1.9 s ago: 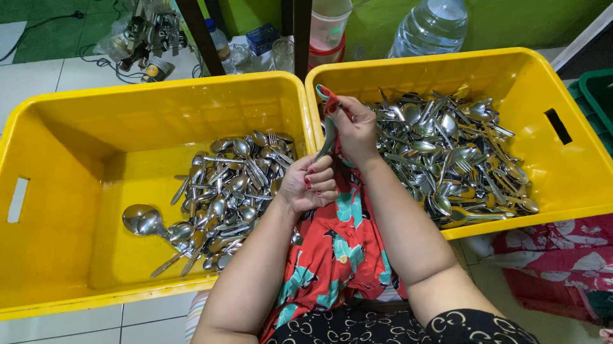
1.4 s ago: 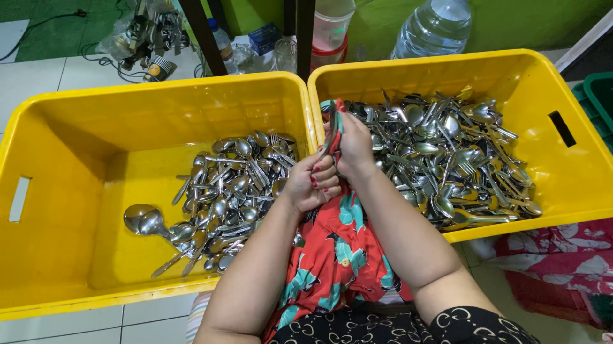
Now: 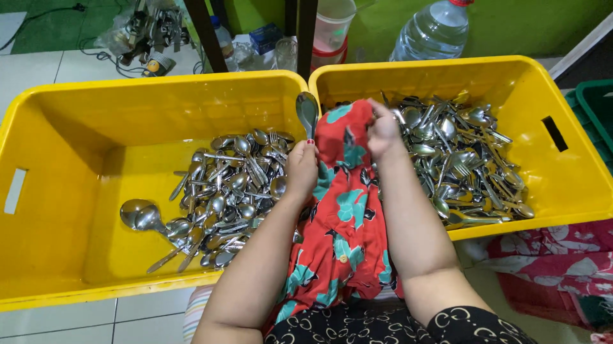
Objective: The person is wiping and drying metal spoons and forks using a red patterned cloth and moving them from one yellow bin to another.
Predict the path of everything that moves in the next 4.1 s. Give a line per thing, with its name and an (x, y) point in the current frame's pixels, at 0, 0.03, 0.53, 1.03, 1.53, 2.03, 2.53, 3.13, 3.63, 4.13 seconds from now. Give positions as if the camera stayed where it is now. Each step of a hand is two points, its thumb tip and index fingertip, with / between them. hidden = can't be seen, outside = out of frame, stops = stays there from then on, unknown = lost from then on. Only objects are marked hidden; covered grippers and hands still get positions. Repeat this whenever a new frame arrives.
red floral cloth: (340, 215) (341, 215) (336, 233) (340, 217) (338, 223) (340, 217) (338, 219) (342, 219) (340, 221) (330, 233)
wide metal spoon: (307, 118) (308, 118) (308, 120) (306, 121) (315, 123) (345, 114) (337, 116) (354, 112) (339, 116) (298, 130)
left hand: (310, 142)/(317, 156) (310, 143)/(317, 156) (310, 147)/(316, 159) (309, 145)/(316, 157) (316, 150)/(317, 160) (326, 153)/(316, 148) (323, 152)/(317, 170) (346, 172)/(332, 166) (329, 159)/(319, 170) (299, 132)/(299, 133)
right hand: (369, 99)/(366, 108) (362, 105)/(357, 115) (326, 138)/(324, 153) (354, 108)/(345, 112) (324, 133)/(320, 133) (350, 120)/(347, 118) (348, 119)/(349, 124) (359, 115)/(351, 118) (344, 116)/(346, 125) (311, 140)/(307, 142)

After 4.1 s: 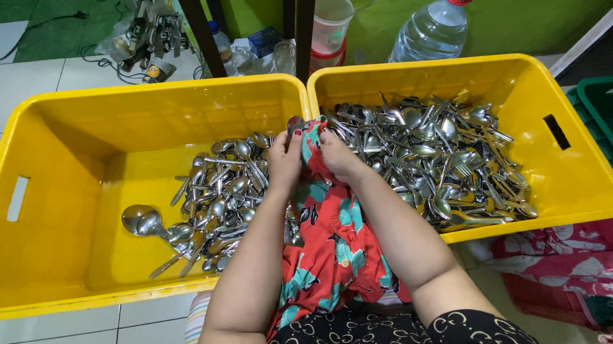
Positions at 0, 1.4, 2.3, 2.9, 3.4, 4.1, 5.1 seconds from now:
wide metal spoon: (298, 131) (285, 135) (271, 134) (289, 133) (272, 135) (293, 133) (282, 134)
left hand: (299, 133)/(299, 134) (280, 125)/(284, 133) (264, 123)/(268, 129) (289, 130)/(292, 137) (266, 121)/(272, 128) (294, 131)/(296, 137) (280, 130)/(283, 137)
right hand: (311, 141)/(307, 143) (293, 162)/(298, 172) (292, 162)/(291, 170) (299, 153)/(295, 160) (296, 161)/(291, 170) (302, 155)/(298, 154) (298, 161)/(294, 166)

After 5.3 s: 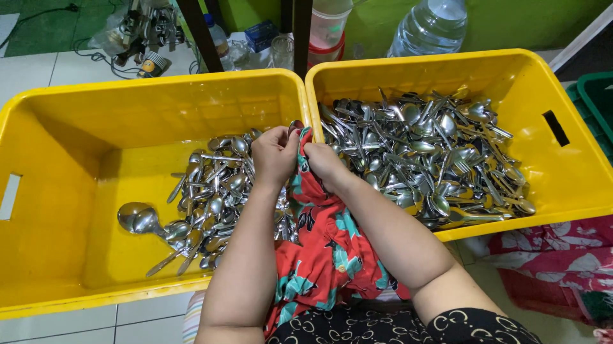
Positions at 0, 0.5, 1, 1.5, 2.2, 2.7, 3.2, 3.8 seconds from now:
red floral cloth: (326, 239) (322, 245) (322, 233) (326, 221) (323, 206) (335, 232) (331, 223) (328, 220)
wide metal spoon: (296, 132) (247, 133) (270, 129) hidden hidden hidden hidden hidden
left hand: (297, 133)/(297, 140) (225, 115)/(230, 118) (262, 117)/(263, 117) (294, 131)/(294, 128) (274, 122)/(278, 116) (348, 175)/(349, 136) (325, 149)/(309, 111) (309, 195)/(308, 186)
right hand: (303, 150)/(298, 153) (297, 163)/(291, 167) (298, 148)/(300, 155) (356, 102)/(331, 111) (354, 117)/(354, 110) (326, 120)/(324, 126) (312, 138)/(320, 112) (342, 121)/(340, 114)

